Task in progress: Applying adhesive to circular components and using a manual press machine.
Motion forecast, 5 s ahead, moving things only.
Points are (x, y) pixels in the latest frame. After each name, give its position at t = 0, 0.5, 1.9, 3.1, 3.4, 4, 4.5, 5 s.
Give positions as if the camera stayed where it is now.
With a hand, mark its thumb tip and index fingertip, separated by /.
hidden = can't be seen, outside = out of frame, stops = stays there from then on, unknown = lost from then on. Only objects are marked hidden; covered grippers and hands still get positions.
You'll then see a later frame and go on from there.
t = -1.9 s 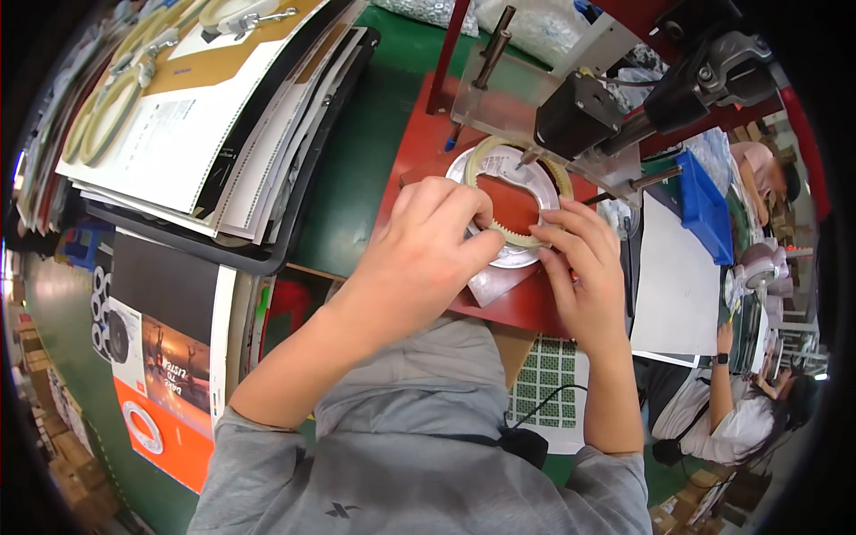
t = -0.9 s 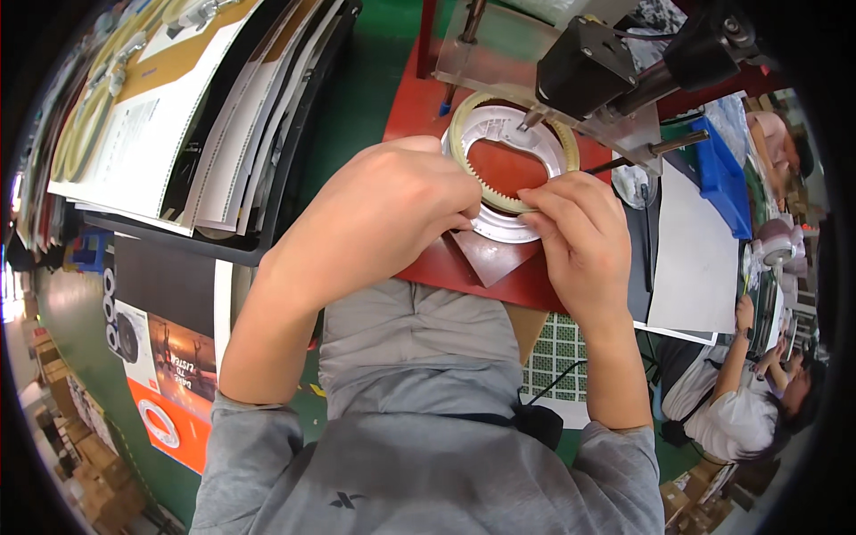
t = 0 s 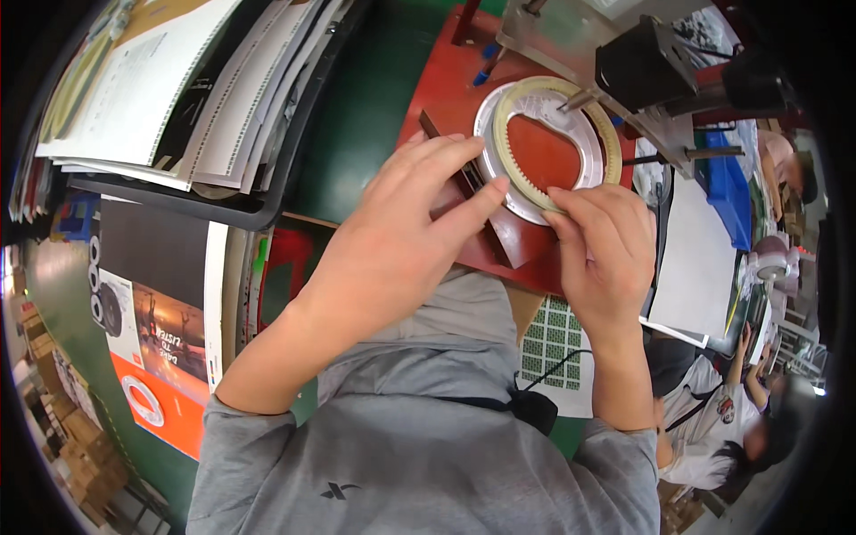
yellowish toothed ring: (556, 144) (549, 156) (543, 153) (578, 242) (682, 262) hidden hidden hidden
white circular housing: (538, 152) (541, 153) (542, 150) (565, 234) (674, 263) hidden hidden hidden
white circular housing: (142, 400) (142, 400) (142, 400) (142, 400) (142, 400) (142, 400) (146, 402) (149, 333)
left hand: (456, 224)/(494, 183) (493, 167)/(490, 143) (514, 133)/(507, 98) (506, 299)/(521, 224) (562, 337)/(580, 309) (142, 286)/(132, 279) (148, 375)/(133, 378) (119, 373)/(104, 335)
right hand: (553, 217)/(560, 194) (535, 219)/(543, 198) (598, 185)/(638, 142) (673, 288)/(681, 213) (697, 293)/(681, 274) (715, 283)/(711, 272) (528, 353)/(515, 352) (471, 306)/(463, 315)

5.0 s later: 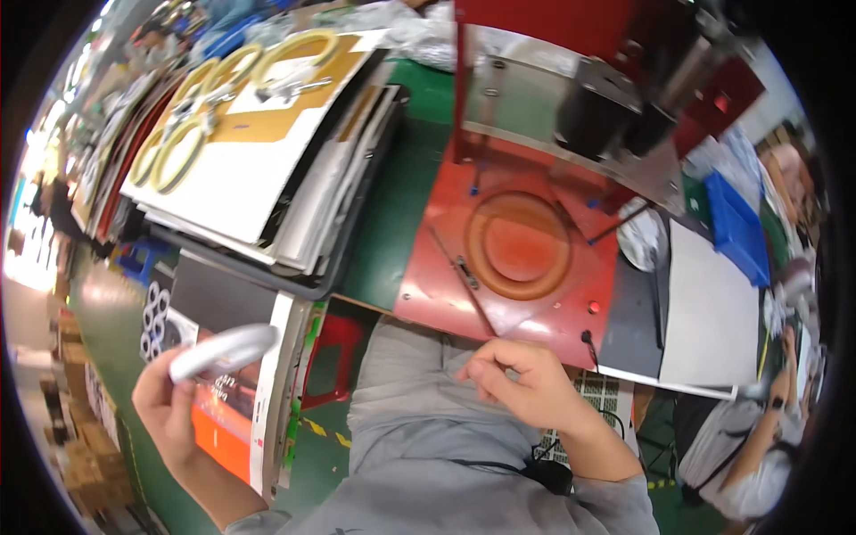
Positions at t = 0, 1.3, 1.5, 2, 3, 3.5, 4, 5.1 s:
white circular housing: (223, 352) (529, 246) stops
yellowish toothed ring: (294, 63) (294, 63) (311, 94) (447, 338) (546, 352) (523, 336) (510, 346) (531, 371)
black adhesive brush: (655, 294) (655, 294) (655, 294) (655, 294) (655, 294) (671, 269) (682, 258) (568, 318)
left hand: (185, 375)/(180, 346) (282, 83)/(278, 91) (270, 94)/(265, 99) (322, 291)/(347, 248) (478, 367)/(485, 335) (459, 348)/(468, 316) (441, 347)/(448, 314) (449, 319)/(475, 297)
right hand: (471, 369)/(467, 378) (469, 381)/(472, 353) (469, 379)/(474, 356) (444, 386)/(425, 329) (643, 326)/(628, 313) (674, 297)/(676, 300) (692, 285)/(691, 281) (631, 355)/(630, 333)

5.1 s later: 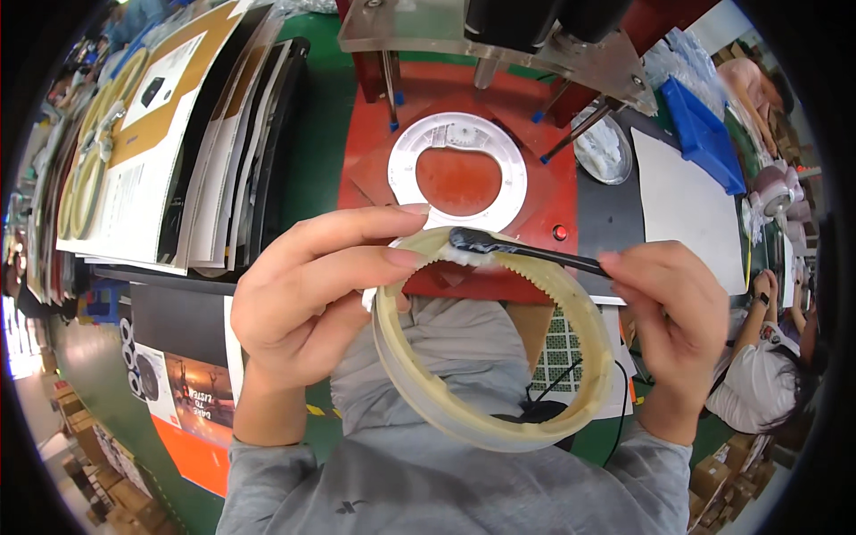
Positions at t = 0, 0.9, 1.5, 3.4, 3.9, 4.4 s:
yellowish toothed ring: (491, 338) (470, 349) (438, 283) (476, 156) stops
black adhesive brush: (530, 251) (643, 234) (619, 201) (621, 218) stops
press head with black motor and clear plate: (508, 21) (508, 21) (508, 21) hidden hidden (484, 57)
left hand: (381, 284)/(401, 253) (398, 369)/(423, 353) (354, 304)/(353, 263) (494, 193)/(477, 146) (495, 192)/(474, 153) (496, 190)/(468, 156)
right hand: (615, 286)/(611, 261) (669, 255)/(647, 245) (640, 230)/(643, 218) unknown

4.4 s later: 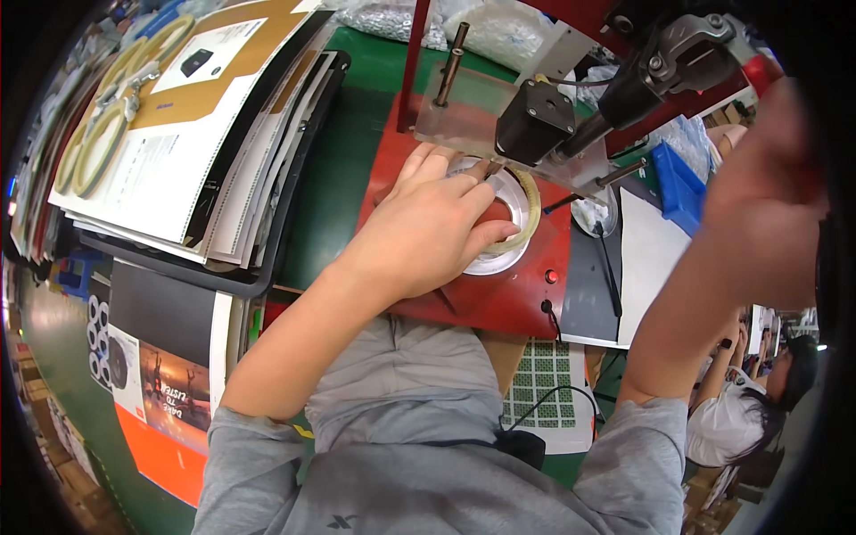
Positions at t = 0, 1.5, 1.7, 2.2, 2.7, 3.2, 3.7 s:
left hand: (506, 233)/(484, 199) (407, 244)/(406, 208) (448, 262)/(459, 245) (444, 267)/(446, 255) (435, 257)/(433, 250) (427, 286)/(443, 255) (421, 286)/(445, 250)

